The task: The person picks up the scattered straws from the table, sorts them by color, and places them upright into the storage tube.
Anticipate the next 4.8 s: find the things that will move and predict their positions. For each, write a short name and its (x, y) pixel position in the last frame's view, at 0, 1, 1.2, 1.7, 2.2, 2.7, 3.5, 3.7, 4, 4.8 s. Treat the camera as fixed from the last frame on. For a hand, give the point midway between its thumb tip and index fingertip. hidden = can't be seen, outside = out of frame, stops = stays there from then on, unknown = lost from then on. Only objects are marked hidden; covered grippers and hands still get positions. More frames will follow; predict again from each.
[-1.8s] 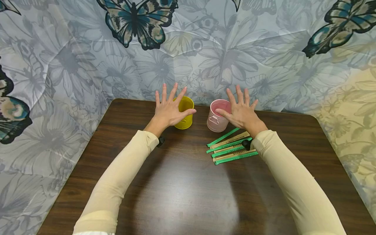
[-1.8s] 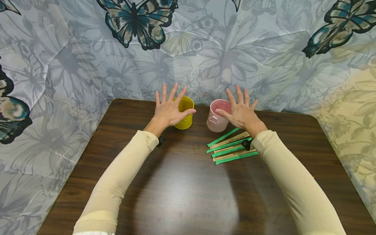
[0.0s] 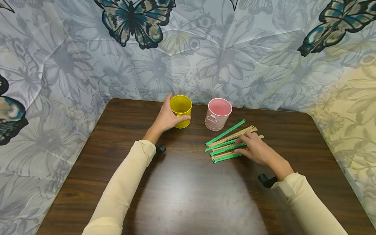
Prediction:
green wrapped straw: (237, 155) (240, 155) (240, 155) (237, 149) (227, 137) (206, 122) (183, 90) (178, 84) (171, 92) (170, 105)
right hand: (241, 149) (242, 157) (241, 157) (240, 151) (229, 137) (209, 125) (187, 91) (182, 86) (175, 93) (178, 103)

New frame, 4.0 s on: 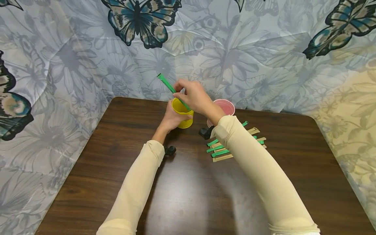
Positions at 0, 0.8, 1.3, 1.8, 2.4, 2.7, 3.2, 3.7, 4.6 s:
green wrapped straw: (175, 92) (173, 105) (171, 101) stops
green wrapped straw: (223, 153) (223, 153) (223, 153) (223, 153) (223, 153) (236, 149) (237, 149) (237, 148) (227, 138)
right hand: (179, 93) (181, 103) (201, 111) (221, 125) (233, 144) (236, 147) (237, 150) (237, 151) (227, 137)

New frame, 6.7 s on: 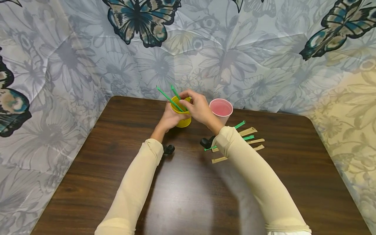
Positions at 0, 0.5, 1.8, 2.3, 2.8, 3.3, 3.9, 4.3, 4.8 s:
green wrapped straw: (180, 99) (172, 105) (169, 102) stops
green wrapped straw: (247, 138) (247, 138) (247, 138) (229, 143) (230, 144) (229, 144) (224, 141) (219, 136) (210, 126)
right hand: (183, 99) (186, 101) (224, 140) (228, 143) (230, 145) (229, 145) (225, 142) (219, 136) (213, 127)

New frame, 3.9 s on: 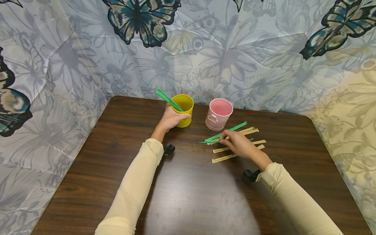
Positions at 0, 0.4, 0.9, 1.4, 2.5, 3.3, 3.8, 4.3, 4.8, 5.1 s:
green wrapped straw: (224, 140) (219, 136) (210, 126) (203, 106) (188, 79) (184, 91) (186, 93) stops
right hand: (225, 141) (219, 136) (213, 127) (206, 106) (192, 76) (189, 93) (193, 91) (207, 103) (221, 124) (226, 133)

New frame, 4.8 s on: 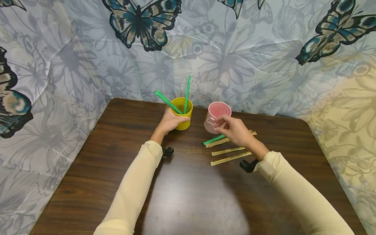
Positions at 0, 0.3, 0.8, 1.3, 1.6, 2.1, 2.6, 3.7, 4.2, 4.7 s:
green wrapped straw: (221, 137) (221, 137) (225, 135) (226, 136) (227, 137) (226, 137) (222, 138) (203, 106) (196, 84) (188, 84)
right hand: (220, 127) (224, 135) (228, 136) (230, 137) (230, 138) (227, 139) (223, 139) (206, 107) (198, 88) (191, 88)

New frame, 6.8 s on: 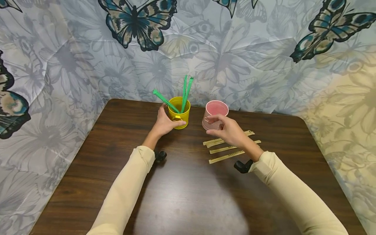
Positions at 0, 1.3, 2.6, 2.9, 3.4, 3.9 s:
brown paper-wrapped straw: (235, 154) (235, 154) (236, 154) (234, 153) (237, 152) (239, 131)
left hand: (180, 112) (214, 108) (223, 110) stops
right hand: (213, 126) (230, 157) (231, 157) (230, 156) (234, 152) (240, 131)

